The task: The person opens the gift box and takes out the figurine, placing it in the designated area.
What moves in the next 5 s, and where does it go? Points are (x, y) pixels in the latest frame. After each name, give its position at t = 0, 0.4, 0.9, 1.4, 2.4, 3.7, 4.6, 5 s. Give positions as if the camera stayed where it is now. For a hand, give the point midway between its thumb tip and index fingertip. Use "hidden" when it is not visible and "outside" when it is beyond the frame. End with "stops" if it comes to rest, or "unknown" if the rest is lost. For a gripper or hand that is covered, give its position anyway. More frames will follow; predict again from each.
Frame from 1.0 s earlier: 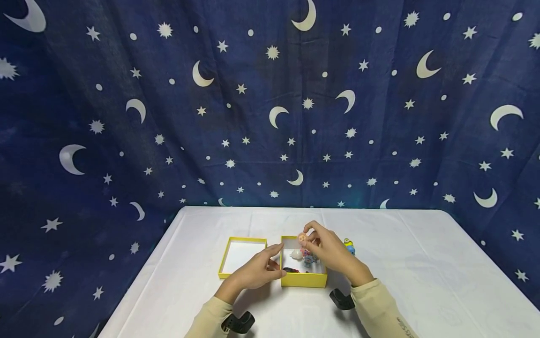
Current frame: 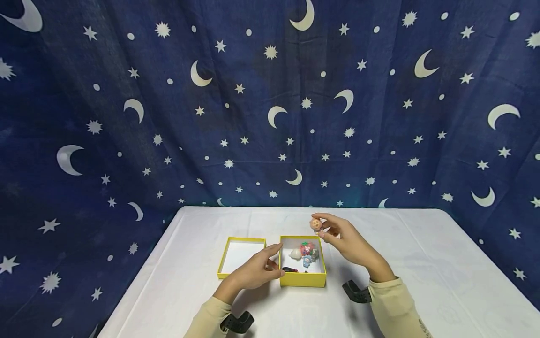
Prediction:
small peach-pink figurine: (316, 225) (328, 221) (343, 220) (351, 224) (359, 234) (360, 247) stops
right hand: (318, 227) (331, 223) (345, 220) (352, 225) (361, 236) (363, 247) (367, 250) (368, 243)

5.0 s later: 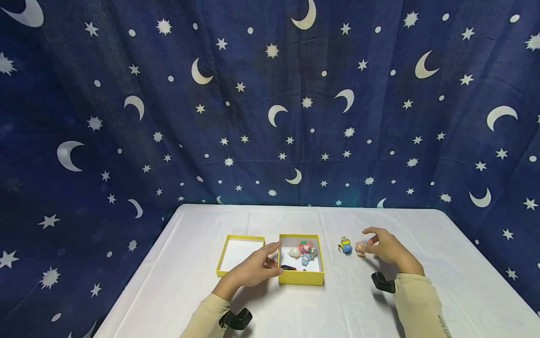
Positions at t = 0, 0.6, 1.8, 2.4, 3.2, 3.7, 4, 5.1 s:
right hand: (367, 242) (355, 236) (324, 240) (311, 247) (297, 259) (295, 263) stops

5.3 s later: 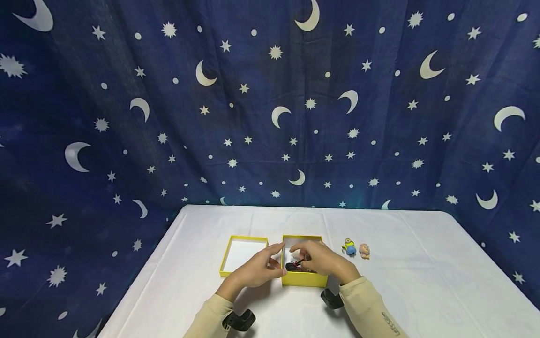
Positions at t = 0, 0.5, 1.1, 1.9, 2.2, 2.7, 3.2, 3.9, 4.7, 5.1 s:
black-haired figurine in black and red: (294, 267) (297, 253) (300, 243) (291, 251) (292, 253) (297, 248) (301, 239) (304, 229) (319, 226) (331, 226)
right hand: (298, 260) (301, 246) (304, 239) (292, 252) (290, 253) (293, 249) (297, 238) (305, 228) (319, 226) (331, 225)

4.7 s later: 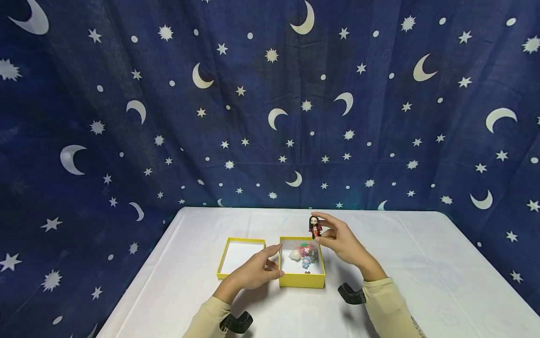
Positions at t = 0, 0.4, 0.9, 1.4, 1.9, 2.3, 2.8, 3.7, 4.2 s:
black-haired figurine in black and red: (316, 227) (328, 227) (341, 225) (351, 228) (358, 230) (366, 232) (370, 239) (373, 247) (373, 249)
right hand: (316, 227) (328, 226) (341, 224) (349, 227) (357, 230) (366, 232) (371, 238) (374, 246) (374, 247)

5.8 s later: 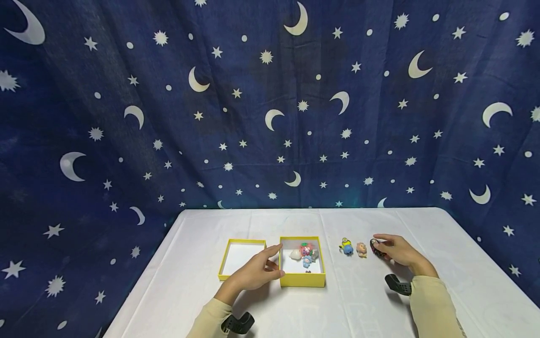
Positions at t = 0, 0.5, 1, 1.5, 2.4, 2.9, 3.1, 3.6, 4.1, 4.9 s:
right hand: (378, 241) (387, 238) (387, 226) (371, 223) (334, 230) (313, 246) (307, 249) (294, 264) (297, 270) (295, 277)

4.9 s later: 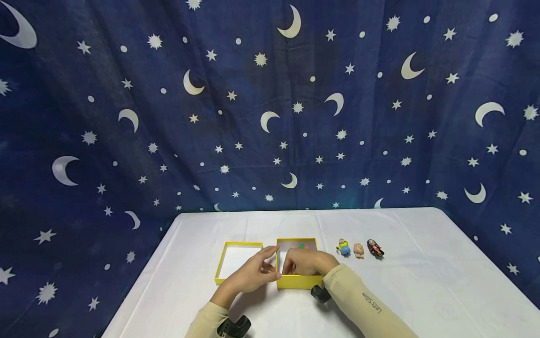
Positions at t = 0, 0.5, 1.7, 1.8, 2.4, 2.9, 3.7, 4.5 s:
tiny white figurine: hidden hidden hidden hidden (299, 272) (298, 262) (315, 245) (338, 241)
right hand: (292, 280) (301, 276) (305, 277) (305, 276) (300, 274) (297, 262) (316, 245) (340, 241)

